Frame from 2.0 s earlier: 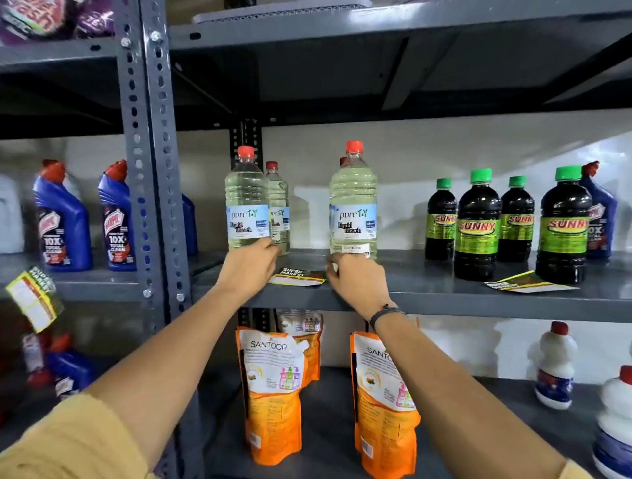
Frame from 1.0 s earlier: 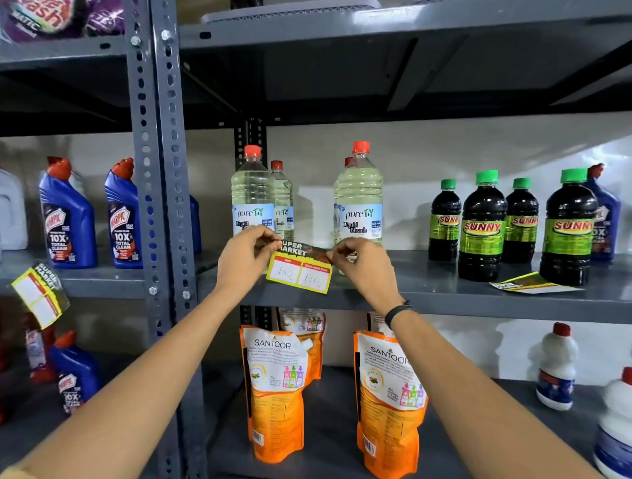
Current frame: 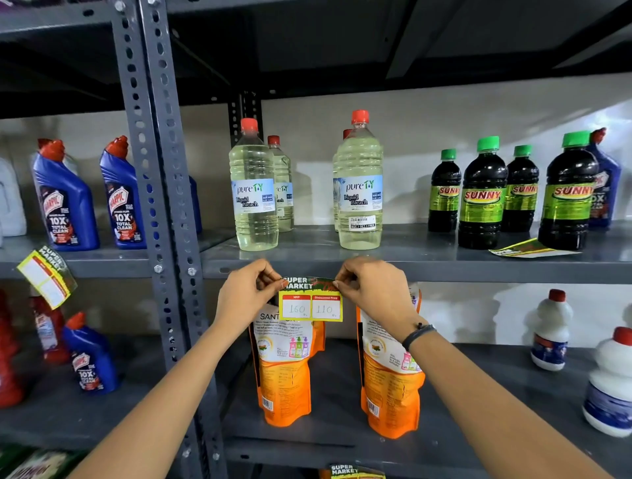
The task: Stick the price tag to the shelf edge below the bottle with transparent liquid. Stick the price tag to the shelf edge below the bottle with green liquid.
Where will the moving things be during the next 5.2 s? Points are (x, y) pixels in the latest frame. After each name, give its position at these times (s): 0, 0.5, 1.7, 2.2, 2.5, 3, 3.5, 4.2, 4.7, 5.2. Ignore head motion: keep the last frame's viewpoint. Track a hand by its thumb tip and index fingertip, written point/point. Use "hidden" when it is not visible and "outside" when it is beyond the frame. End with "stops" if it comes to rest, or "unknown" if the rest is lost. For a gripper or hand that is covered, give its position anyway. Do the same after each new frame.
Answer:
yellow price tag marked 160/110: (310, 300) (310, 298) (315, 284) (299, 284) stops
yellow price tag marked 150/75: (532, 249) (532, 249) (532, 249) (532, 249) (532, 249) (527, 253) (537, 251) (609, 302) (599, 304) (621, 298)
left hand: (286, 283)/(279, 284) (284, 282)/(278, 282) (309, 260)/(295, 266) (382, 245)/(373, 250) (483, 230)/(472, 236) (512, 243)/(496, 247) (499, 245)/(504, 246) (543, 280)/(551, 279) (531, 285)/(523, 288) (548, 276)/(540, 278)
right hand: (337, 279)/(341, 280) (337, 280)/(341, 280) (334, 264)/(343, 266) (441, 248)/(447, 245) (558, 225)/(562, 223) (537, 245)/(523, 234) (547, 236)/(542, 238) (604, 285)/(610, 284) (594, 289)/(604, 291) (598, 284)/(605, 285)

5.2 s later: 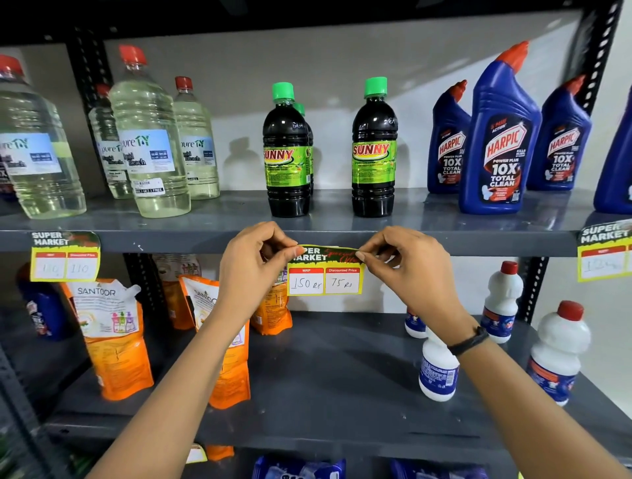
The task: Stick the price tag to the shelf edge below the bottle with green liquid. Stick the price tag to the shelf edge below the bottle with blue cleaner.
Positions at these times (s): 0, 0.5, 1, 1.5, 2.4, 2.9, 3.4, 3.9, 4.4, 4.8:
yellow price tag marked 150/75: (325, 271) (329, 259) (340, 262) (340, 257) (483, 268) stops
yellow price tag marked 120/90: (605, 250) (605, 250) (605, 250) (605, 250) (605, 250) (583, 250) (594, 255) (574, 285) (572, 283) (584, 266)
left hand: (302, 245)/(293, 248) (311, 237)/(304, 226) (329, 227)/(321, 233) (328, 226)/(321, 234) (571, 247)/(560, 243) (593, 228)/(576, 235) (621, 229)/(595, 240) (588, 258)/(580, 262) (584, 256)/(575, 262) (597, 239)/(586, 247)
right hand: (360, 254)/(363, 256) (364, 235)/(373, 223) (363, 236)/(371, 224) (363, 235)/(371, 223) outside outside outside outside outside outside

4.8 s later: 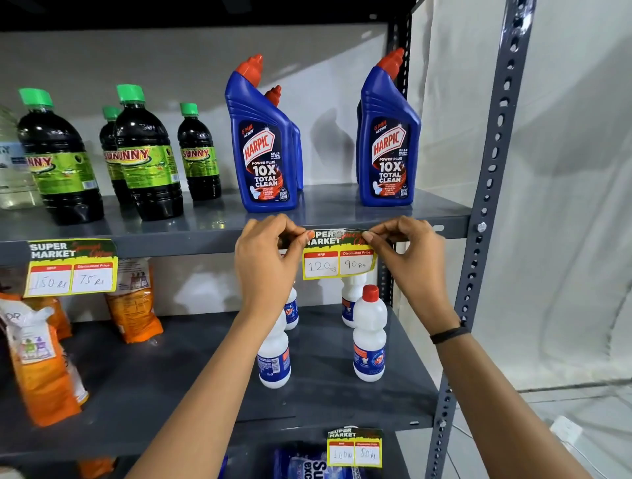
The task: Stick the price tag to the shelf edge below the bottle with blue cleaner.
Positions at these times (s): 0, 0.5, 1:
left hand: (307, 231)/(298, 238) (319, 228)/(312, 223) (338, 219)/(326, 222)
right hand: (363, 232)/(368, 234) (363, 229)/(371, 213) (365, 229)/(372, 215)

